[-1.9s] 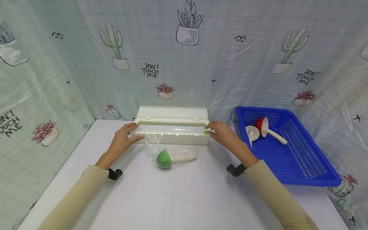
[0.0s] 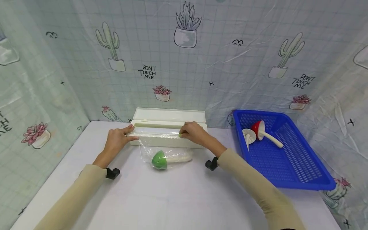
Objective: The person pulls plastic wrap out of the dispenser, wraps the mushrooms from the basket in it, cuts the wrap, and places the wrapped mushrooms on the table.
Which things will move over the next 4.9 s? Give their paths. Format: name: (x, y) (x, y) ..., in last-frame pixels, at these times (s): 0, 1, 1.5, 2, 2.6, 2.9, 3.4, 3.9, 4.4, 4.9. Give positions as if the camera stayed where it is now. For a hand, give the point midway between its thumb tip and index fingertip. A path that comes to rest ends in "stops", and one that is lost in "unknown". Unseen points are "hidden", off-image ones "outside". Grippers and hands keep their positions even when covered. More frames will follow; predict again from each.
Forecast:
green slide cutter: (181, 135) (128, 132) stops
clear plastic wrap sheet: (166, 154) (166, 154) (166, 154) (152, 155) (164, 157) (171, 156) (172, 154) (169, 157) stops
left hand: (133, 133) (132, 132) (132, 133) (135, 139) (154, 170) (155, 171) (162, 160) (165, 155) (162, 149) (163, 158)
right hand: (173, 137) (129, 135) (172, 140) (162, 165) (160, 158) (171, 146) (174, 149) (169, 167) (168, 160) (168, 159)

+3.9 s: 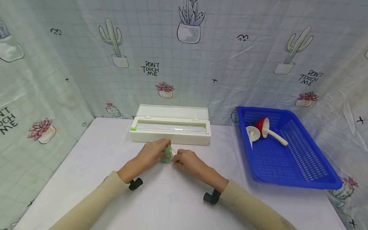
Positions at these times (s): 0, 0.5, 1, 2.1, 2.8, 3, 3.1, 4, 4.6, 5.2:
green-capped toy mushroom: (169, 155) (167, 154) (168, 156) (173, 151) (173, 158) (174, 160) (173, 161) (176, 155) (178, 150) (177, 144)
clear plastic wrap sheet: (171, 154) (170, 153) (171, 155) (178, 152) (176, 159) (175, 161) (175, 162) (180, 155) (181, 151) (180, 145)
left hand: (168, 152) (164, 146) (166, 155) (171, 150) (167, 156) (166, 160) (166, 161) (171, 157) (172, 144) (169, 141)
right hand: (172, 164) (171, 156) (171, 156) (179, 156) (177, 158) (175, 161) (174, 163) (184, 154) (189, 152) (184, 151)

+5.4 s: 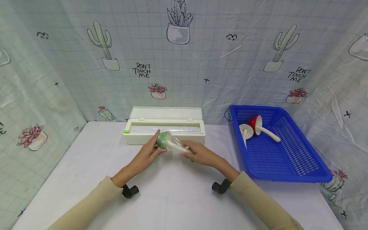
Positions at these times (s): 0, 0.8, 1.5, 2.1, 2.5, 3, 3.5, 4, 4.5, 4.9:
green-capped toy mushroom: (170, 143) (167, 148) (167, 148) (161, 149) (152, 151) (144, 152) (135, 152) (124, 149) (111, 141) (106, 137)
clear plastic wrap sheet: (172, 143) (170, 148) (169, 149) (163, 149) (154, 151) (146, 152) (137, 152) (125, 149) (112, 141) (106, 137)
left hand: (162, 140) (162, 145) (160, 145) (153, 147) (144, 149) (136, 149) (127, 148) (115, 146) (102, 138) (98, 130)
right hand: (178, 150) (180, 151) (178, 151) (178, 154) (172, 158) (162, 161) (153, 161) (139, 159) (120, 153) (109, 153)

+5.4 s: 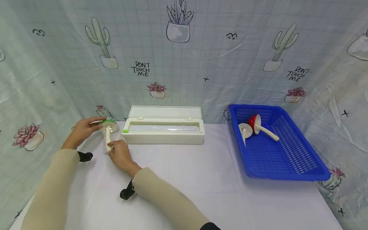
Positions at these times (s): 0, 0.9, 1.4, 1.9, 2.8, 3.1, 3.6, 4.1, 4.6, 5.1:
left hand: (102, 122) (103, 121) (100, 123) (114, 133) (143, 131) stops
right hand: (108, 149) (111, 148) (131, 157) (172, 157) (191, 131) (188, 127) (187, 126) (184, 127) stops

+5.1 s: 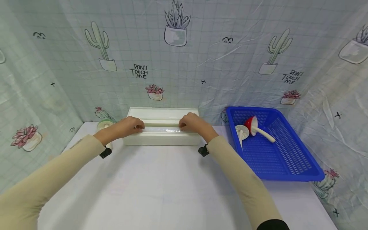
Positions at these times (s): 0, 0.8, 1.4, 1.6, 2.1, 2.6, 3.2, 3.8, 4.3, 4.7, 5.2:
left hand: (142, 131) (141, 127) (137, 128) (136, 126) (136, 125) (136, 123) (135, 125) (133, 125) (131, 124) stops
right hand: (179, 130) (182, 126) (183, 123) (184, 121) (183, 121) (184, 121) (183, 120) (185, 123) (187, 122) stops

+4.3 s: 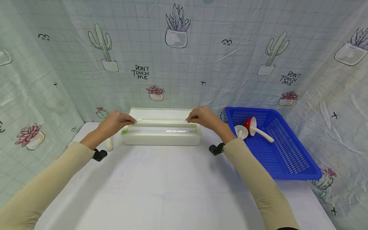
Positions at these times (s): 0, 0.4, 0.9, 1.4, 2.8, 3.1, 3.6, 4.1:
left hand: (132, 124) (131, 123) (130, 122) (129, 122) (125, 125) (124, 124) (123, 124) (122, 122)
right hand: (187, 122) (188, 122) (188, 122) (188, 121) (190, 131) (190, 130) (190, 129) (190, 125)

